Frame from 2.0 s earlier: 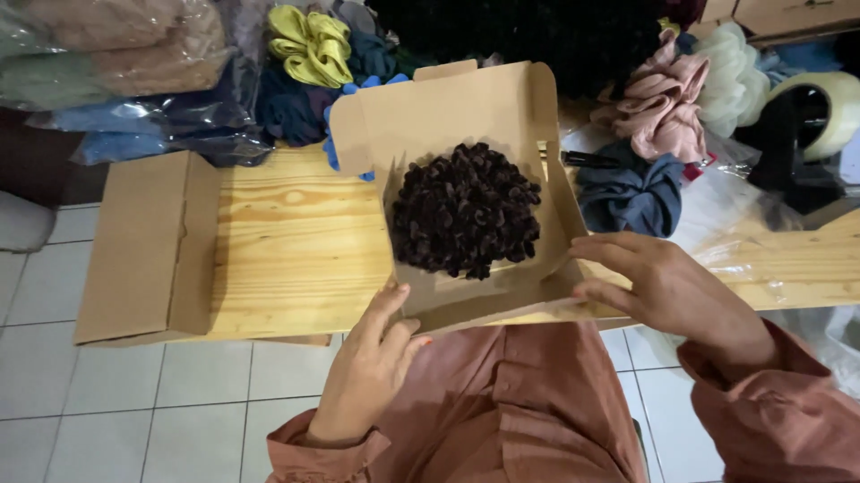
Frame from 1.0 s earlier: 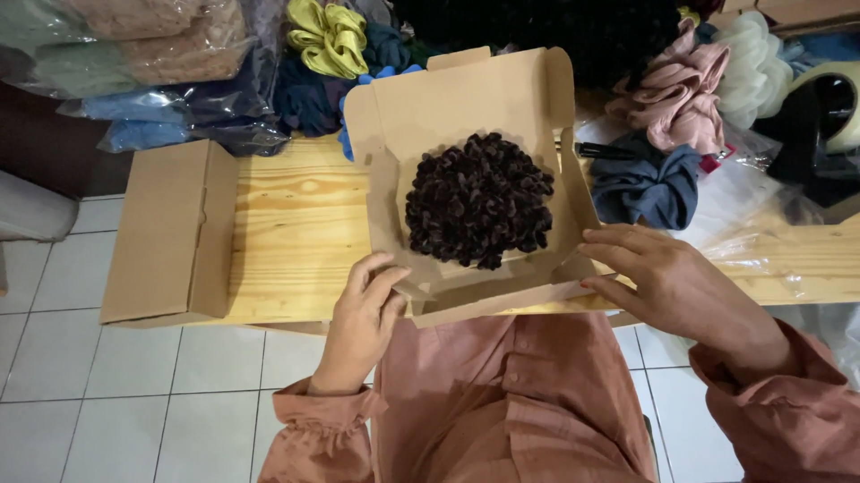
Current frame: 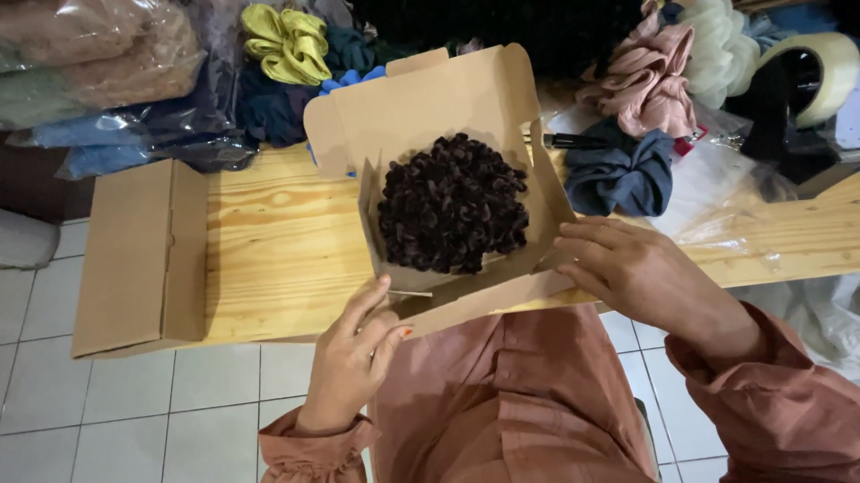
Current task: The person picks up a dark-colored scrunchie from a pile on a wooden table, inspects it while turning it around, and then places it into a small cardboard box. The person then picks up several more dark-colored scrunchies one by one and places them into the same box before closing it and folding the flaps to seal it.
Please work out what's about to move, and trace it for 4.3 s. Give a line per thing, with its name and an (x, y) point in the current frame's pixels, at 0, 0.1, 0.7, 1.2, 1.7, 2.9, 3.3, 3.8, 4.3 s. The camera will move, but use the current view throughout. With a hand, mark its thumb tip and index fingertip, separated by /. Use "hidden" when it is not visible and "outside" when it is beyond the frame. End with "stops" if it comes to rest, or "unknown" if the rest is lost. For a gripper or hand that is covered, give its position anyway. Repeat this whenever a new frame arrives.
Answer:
brown cardboard mailer box: (453, 199) (451, 200) (449, 198) (450, 193) (446, 188) (458, 197) (468, 209) (464, 205) (471, 206)
dark brown ruffled scrunchie: (451, 204) (452, 205) (449, 202) (441, 197) (445, 176) (454, 218) (464, 238) (467, 231) (480, 235)
left hand: (402, 328)/(399, 323) (398, 322)/(395, 314) (391, 293)/(405, 272) (429, 309)/(403, 269) (420, 299)/(404, 265) (429, 301)/(402, 295) (432, 305)/(407, 262) (489, 305)/(448, 210) (470, 264)/(464, 223)
right hand: (563, 271)/(562, 248) (563, 268)/(565, 249) (548, 235)/(546, 222) (462, 223)/(461, 202) (484, 191)/(483, 163) (460, 245)/(452, 202) (470, 271)/(459, 246) (475, 287)/(454, 247) (553, 200)/(572, 156)

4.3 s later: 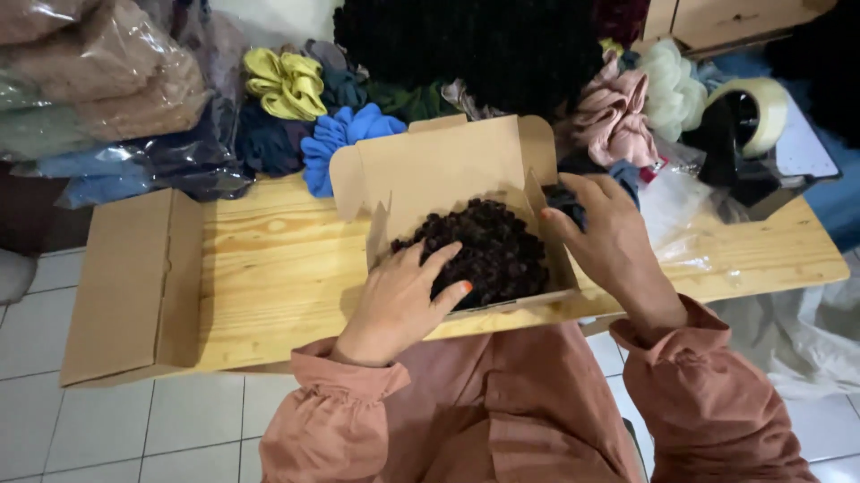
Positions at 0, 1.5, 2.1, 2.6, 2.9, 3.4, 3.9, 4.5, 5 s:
brown cardboard mailer box: (464, 228) (454, 239) (453, 240) (455, 238) (452, 239) (454, 236) (457, 239) (465, 242) (464, 247)
dark brown ruffled scrunchie: (473, 255) (463, 266) (460, 271) (464, 269) (468, 268) stops
left hand: (465, 282)/(458, 245) (428, 276)/(387, 224) (437, 278)/(412, 242) (455, 270)/(446, 221) (445, 270)/(449, 226) (446, 266)/(446, 230) (446, 263)/(454, 206) (492, 263)/(515, 231) (502, 251)/(509, 229)
right hand: (540, 222)/(555, 182) (483, 246)/(475, 222) (485, 248)/(480, 225) (486, 248)/(479, 227) (516, 171)/(520, 150) (532, 151)/(550, 154) (539, 191)/(566, 194) (542, 205)/(570, 213) (541, 219)/(572, 224)

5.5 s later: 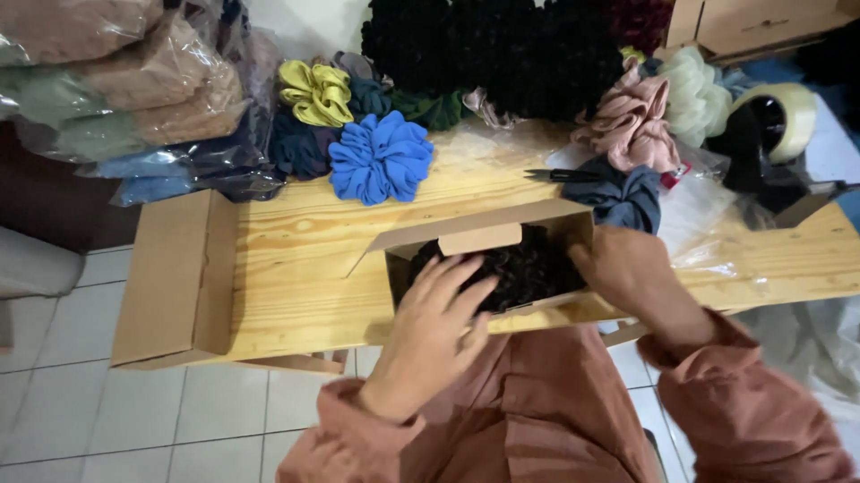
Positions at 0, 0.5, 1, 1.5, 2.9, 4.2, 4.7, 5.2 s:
dark brown ruffled scrunchie: (494, 268) (472, 286) stops
left hand: (486, 316)/(494, 285) (393, 273)/(372, 241) (390, 279)/(371, 237) (394, 279)/(384, 249) (388, 294)/(393, 241) (458, 323)/(450, 318) (522, 321)/(498, 284) (490, 302)/(490, 282)
right hand: (571, 245)/(601, 262) (578, 245)/(614, 265) (405, 261)/(374, 256) (381, 238)/(390, 245) (450, 335)/(426, 279) (506, 264)/(498, 251) stops

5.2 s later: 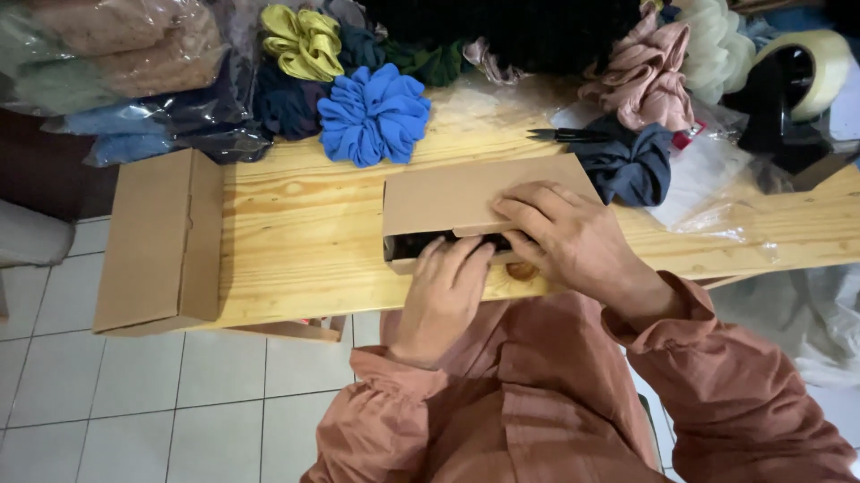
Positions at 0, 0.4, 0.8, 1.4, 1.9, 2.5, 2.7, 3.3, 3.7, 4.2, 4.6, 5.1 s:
left hand: (487, 265)/(487, 244) (466, 269)/(471, 256) (468, 264)/(469, 245) (465, 269)/(469, 245) (462, 269)/(469, 246) (462, 271)/(469, 246) (461, 273)/(468, 248) (457, 272)/(466, 247) (457, 273)/(466, 248) (458, 274)/(467, 248) stops
right hand: (502, 226)/(493, 204) (500, 230)/(490, 209) (494, 234)/(488, 215) (495, 233)/(500, 226) (496, 232)/(499, 224) (501, 230)/(494, 216) (501, 234)/(495, 215) (524, 232)/(506, 219) (515, 234)/(501, 215) (513, 233)/(501, 217) (509, 234)/(502, 221) (516, 232)/(505, 224)

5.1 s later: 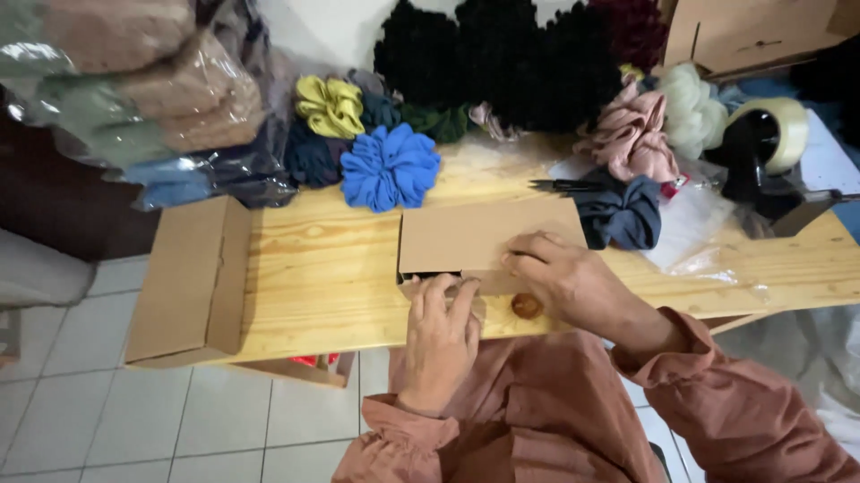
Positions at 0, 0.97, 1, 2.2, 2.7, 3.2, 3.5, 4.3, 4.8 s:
left hand: (467, 314)/(476, 282) (450, 280)/(445, 266) (451, 282)/(446, 269) (450, 272)/(442, 274) (451, 272)/(443, 275) (459, 269)/(449, 256) (467, 269)/(453, 256) (462, 268)/(452, 257) (471, 273)/(450, 259)
right hand: (516, 270)/(506, 264) (489, 270)/(496, 269) (489, 270)/(495, 268) (491, 258)/(488, 248) (487, 261)/(484, 249) (484, 264)/(481, 259) (485, 262)/(487, 259) (492, 264)/(485, 258) (511, 264)/(505, 247)

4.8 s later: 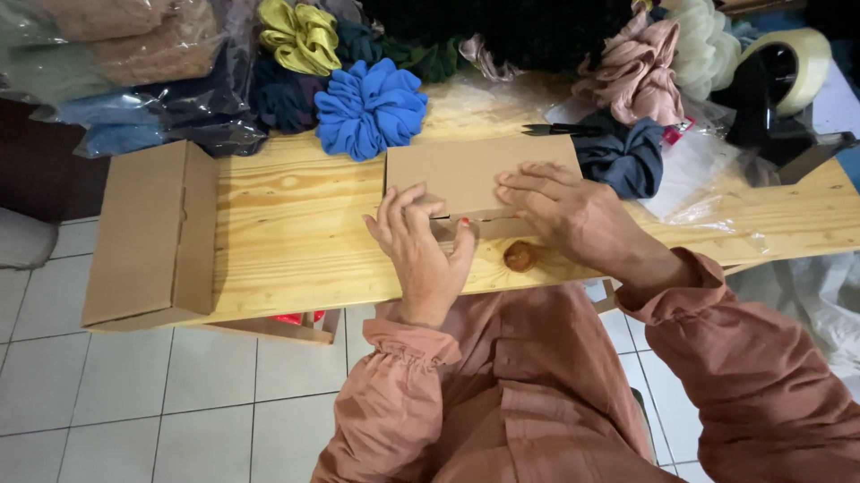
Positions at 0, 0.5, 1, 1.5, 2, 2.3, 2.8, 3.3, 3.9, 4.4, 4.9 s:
brown cardboard mailer box: (484, 189) (482, 189) (483, 189) (485, 185) (479, 191) (451, 223) (488, 253) (487, 250) (485, 248) (490, 241) (490, 239)
left hand: (462, 226)/(439, 211) (464, 229)/(437, 209) (465, 231)/(437, 210) (447, 230)/(424, 229) (427, 223)/(415, 224) (401, 209)/(377, 218) (432, 188)/(407, 200) (419, 169)/(408, 187) (427, 184)/(412, 199) (428, 171)/(427, 188) (431, 167)/(425, 189)
right hand: (506, 215)/(500, 196) (507, 220)/(501, 199) (498, 212)/(492, 204) (483, 212)/(471, 205) (487, 213)/(472, 203) (482, 240)/(460, 213) (466, 211)/(460, 196) (467, 206)/(459, 194) (489, 215)/(450, 184) (485, 217)/(458, 187) (485, 212)/(458, 183)

